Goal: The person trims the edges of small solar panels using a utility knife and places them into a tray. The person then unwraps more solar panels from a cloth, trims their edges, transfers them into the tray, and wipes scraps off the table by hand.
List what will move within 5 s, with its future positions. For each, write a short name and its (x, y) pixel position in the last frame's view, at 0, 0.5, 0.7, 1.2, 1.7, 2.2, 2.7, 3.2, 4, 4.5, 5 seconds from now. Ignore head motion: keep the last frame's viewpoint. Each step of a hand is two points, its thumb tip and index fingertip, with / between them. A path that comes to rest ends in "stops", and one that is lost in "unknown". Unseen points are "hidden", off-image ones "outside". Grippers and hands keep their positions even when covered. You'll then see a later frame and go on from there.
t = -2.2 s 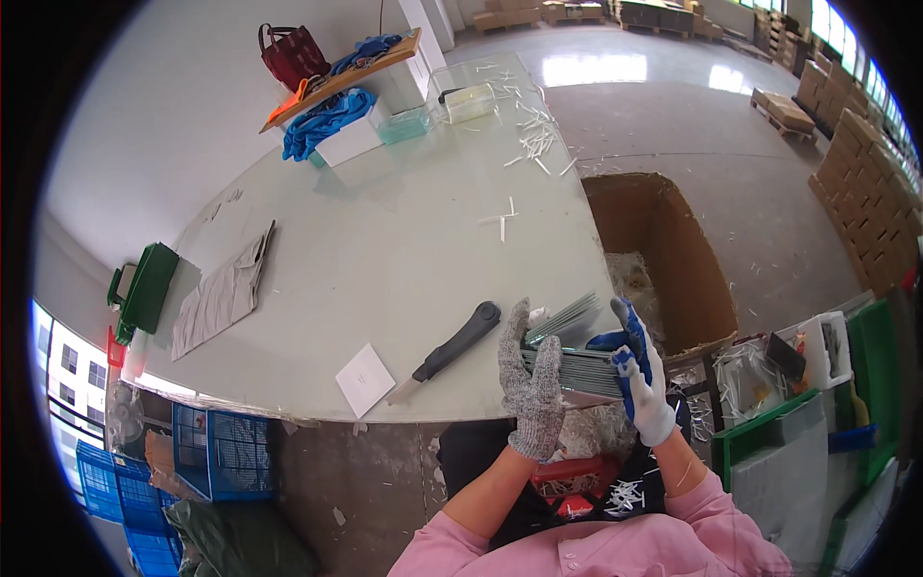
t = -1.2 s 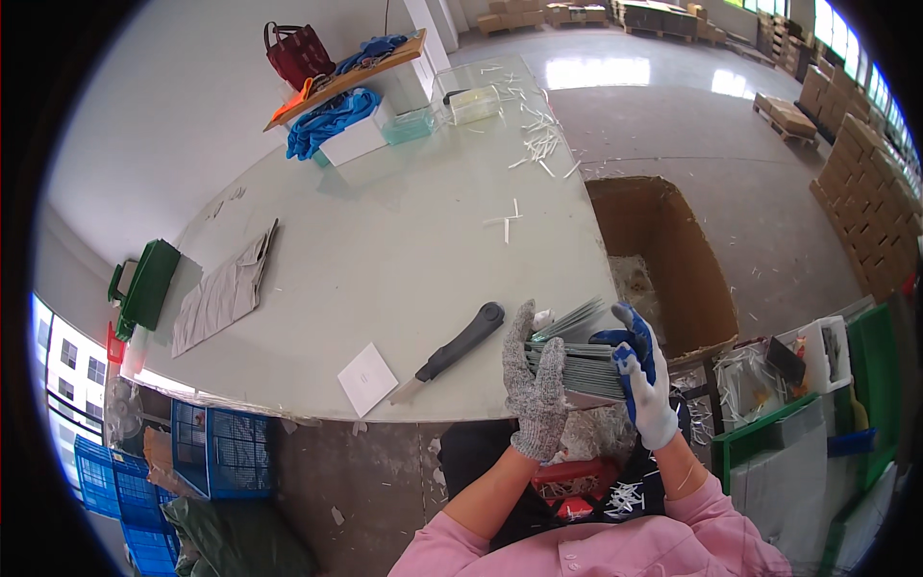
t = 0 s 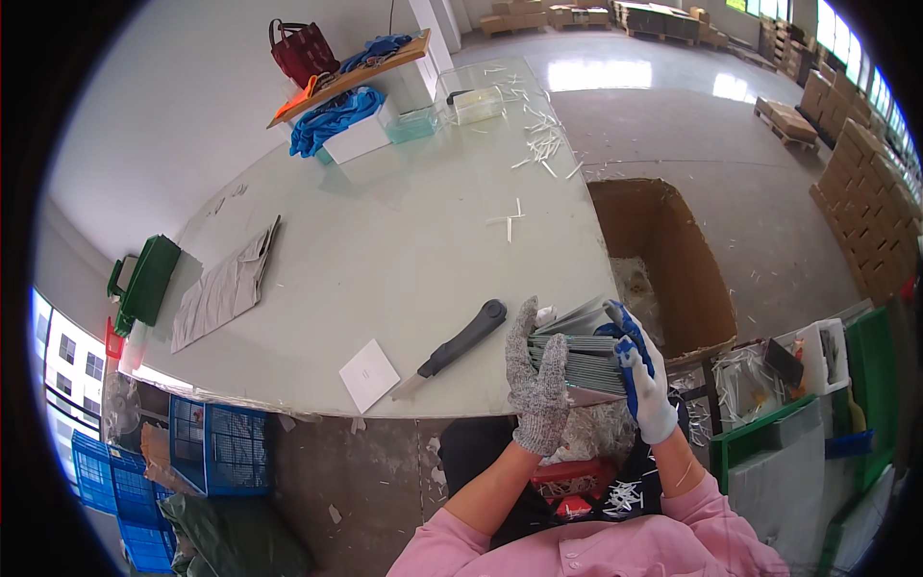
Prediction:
stack of small solar panels: (584, 359) (584, 358) (586, 356) (587, 351) (575, 331) (580, 328) (587, 326) (614, 308) (643, 288) (597, 327) (586, 335)
small white-backed solar panel: (369, 375) (369, 375) (369, 375) (369, 375) (369, 375) (369, 375) (369, 375) (369, 375) (365, 385) (567, 247) (586, 299)
left hand: (561, 342)/(530, 304) (560, 339)/(530, 305) (559, 336)/(532, 302) (558, 321)/(531, 289) (587, 356)/(509, 293) (597, 368)/(523, 290) (603, 362)/(543, 290) (601, 344)/(570, 305) (611, 346)/(598, 328) (606, 357)/(565, 310) (600, 361)/(548, 307)
right hand: (629, 343)/(616, 307) (629, 339)/(618, 308) (633, 330)/(610, 305) (633, 409)/(631, 312) (583, 371)/(608, 283) (598, 367)/(609, 286) (606, 363)/(615, 286) (454, 349)/(426, 306) (382, 401)/(356, 371) (528, 224)/(526, 228) (560, 303)/(559, 300)

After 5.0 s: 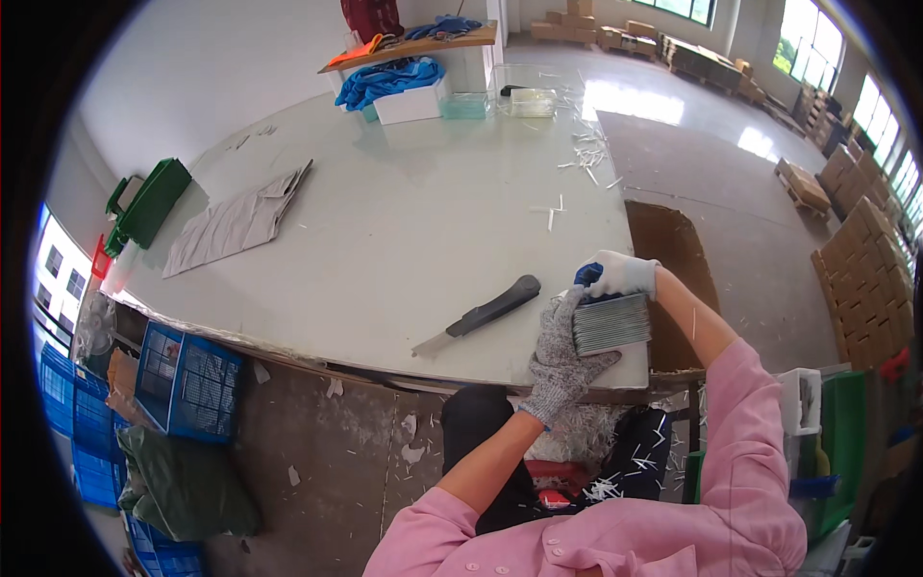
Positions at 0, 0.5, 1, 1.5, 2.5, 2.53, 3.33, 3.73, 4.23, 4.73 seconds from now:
stack of small solar panels: (610, 325) (605, 323) (600, 324) (560, 321) (730, 439) (732, 443) (724, 464) (727, 464) (727, 467) (715, 468)
left hand: (616, 352)/(581, 292) (612, 355)/(579, 300) (608, 356)/(573, 302) (577, 344)/(549, 300) (726, 461)/(723, 422) (727, 464)/(725, 425) (720, 480)/(723, 447) (722, 479)/(726, 445) (718, 492)/(729, 448) (659, 493)/(667, 468)
right hand: (585, 295)/(583, 293) (653, 279)/(622, 279) (664, 276)/(614, 264) (590, 363)/(575, 286) (738, 458)/(743, 419) (739, 462)/(745, 424) (734, 478)/(734, 449) (732, 480)/(733, 445) (733, 469)/(744, 443) (735, 470)/(740, 453)

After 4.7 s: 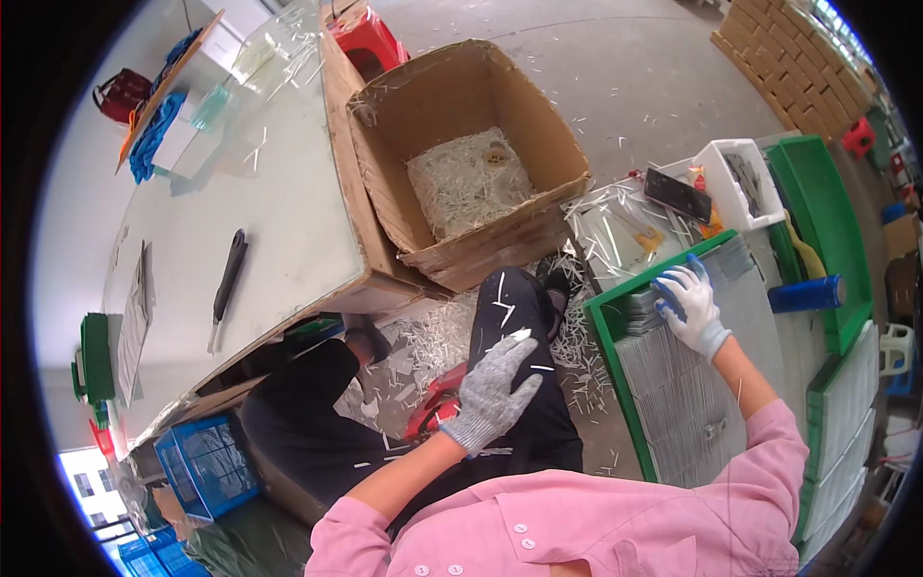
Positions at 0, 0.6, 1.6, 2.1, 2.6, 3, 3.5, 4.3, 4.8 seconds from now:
small white-bordered solar panel: hidden hidden hidden hidden hidden hidden (130, 318) (152, 272) (173, 255)
small white-bordered solar panel: hidden hidden hidden hidden hidden hidden hidden (143, 281) (160, 260)
left hand: (538, 379)/(533, 342) (472, 397)/(465, 367) (164, 363)/(155, 358) (173, 347)/(162, 339) (170, 352)/(160, 340) (129, 363)/(133, 365) (142, 349)/(145, 348) (146, 349)/(149, 351) (147, 282)/(150, 270)
right hand: (667, 306)/(662, 280) (661, 297)/(663, 265) (179, 234)/(154, 219) (140, 267)/(138, 242) (137, 288)/(135, 276) (136, 346)/(132, 345) (130, 313)/(127, 300) (150, 262)/(156, 261) (172, 235)/(176, 233)

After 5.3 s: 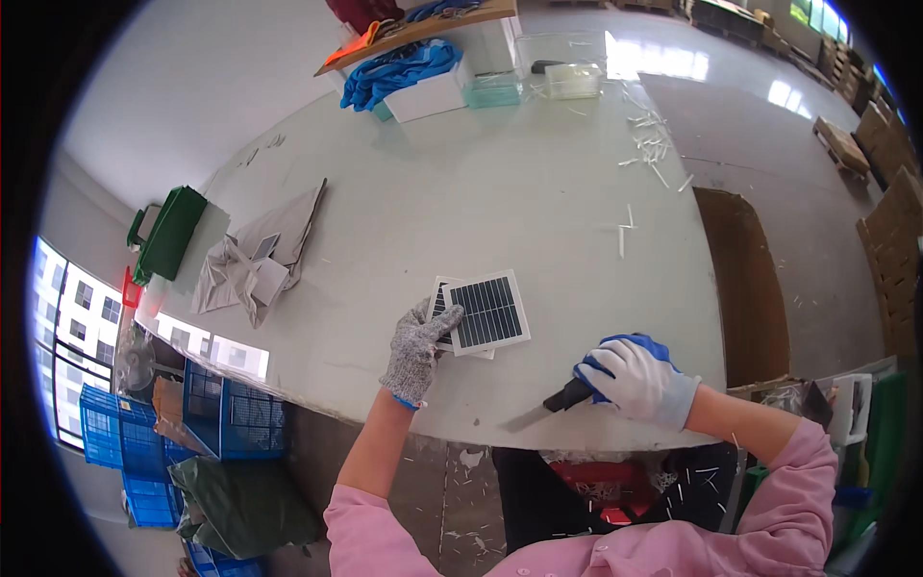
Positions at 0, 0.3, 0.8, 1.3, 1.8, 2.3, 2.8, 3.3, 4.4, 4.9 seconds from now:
black-handled utility knife: (568, 395) (739, 445) (730, 480) (719, 432) (722, 404) (702, 423) (692, 436) (706, 425) (657, 470) (699, 359)
small white-bordered solar panel: (486, 312) (595, 345) (617, 358) (692, 413) (710, 408) (712, 408) (706, 412) (709, 412) (706, 409) (710, 418)
small white-bordered solar panel: (460, 317) (577, 347) (604, 362) stops
left hand: (459, 307)/(463, 299) (573, 332)/(554, 298) (642, 366)/(648, 332) (700, 398)/(711, 379) (711, 395)/(725, 377) (714, 395)/(727, 375) (713, 396)/(719, 368) (711, 390)/(719, 369) (708, 396)/(717, 371) (723, 403)/(728, 383)
right hand: (603, 400)/(586, 372) (756, 422)/(742, 406) (733, 479)/(728, 468) (699, 429)/(704, 432) (701, 410)/(700, 404) (677, 424)/(705, 407) (695, 406)/(693, 400) (692, 421)/(693, 422) (646, 477)/(650, 469) (706, 359)/(692, 349)

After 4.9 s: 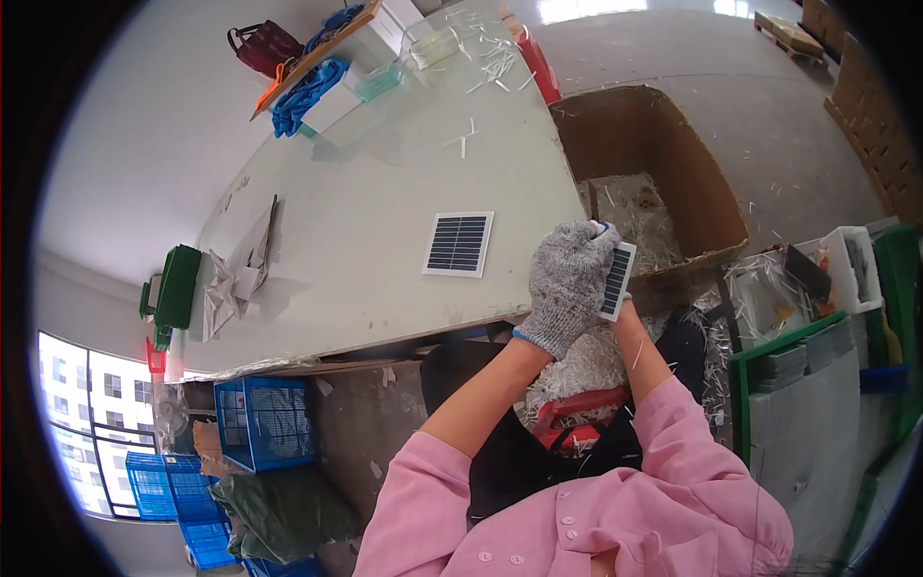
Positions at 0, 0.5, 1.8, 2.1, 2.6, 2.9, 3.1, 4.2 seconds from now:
black-handled utility knife: (597, 231) (621, 312) (613, 341) (627, 272) (646, 282) (672, 308) (740, 332) hidden
small white-bordered solar panel: (600, 277) (600, 277) (592, 271) (594, 269) (596, 273) (620, 292) (649, 342) hidden
left hand: (612, 257)/(608, 233) (590, 263)/(600, 232) (592, 255)/(603, 227) (588, 255)/(593, 228) (593, 250)/(601, 224) (593, 316)/(598, 283) (617, 354)/(641, 331) (629, 400)/(638, 399)
right hand: (606, 230)/(586, 223) (596, 316)/(596, 312) (582, 364)/(583, 344) (589, 274)/(609, 252) (634, 273)/(627, 265) (647, 312)/(643, 290) (701, 331)/(706, 303) (811, 345)/(806, 340)

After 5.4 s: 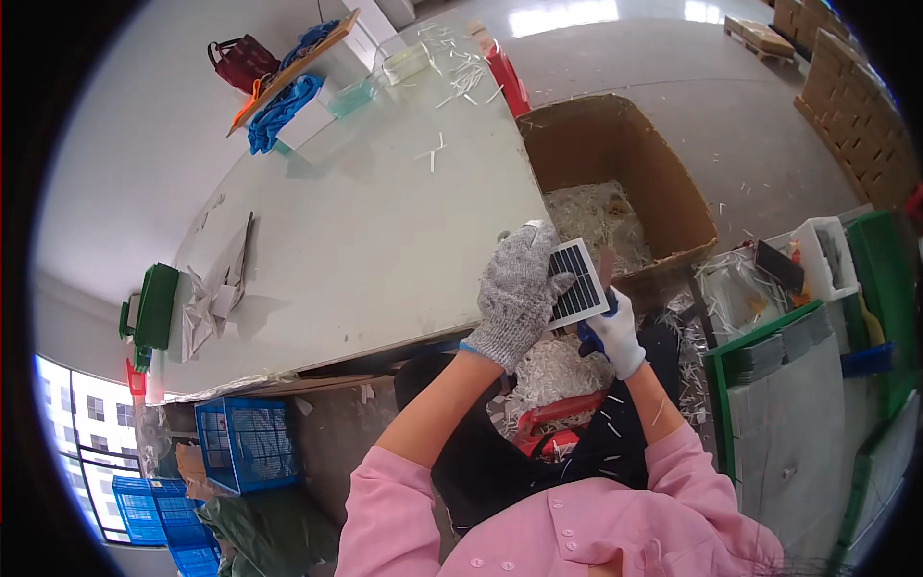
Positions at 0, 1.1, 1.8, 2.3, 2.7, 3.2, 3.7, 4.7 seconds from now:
black-handled utility knife: (601, 293) (574, 243) (602, 339) (598, 285) (592, 321) (589, 317) (588, 349) (594, 262)
left hand: (568, 282)/(563, 245) (576, 274)/(572, 242) (572, 265)/(565, 236) (560, 269)/(564, 243) (565, 263)/(563, 239) (558, 265)/(547, 236) (559, 265)/(567, 238) (576, 260)/(561, 226)
right hand: (581, 307)/(581, 302) (578, 247)/(564, 245) (576, 335)/(579, 335) (574, 295)/(573, 295) (567, 330)/(574, 309) (575, 295)/(571, 291) (562, 357)/(563, 356) (580, 267)/(572, 261)

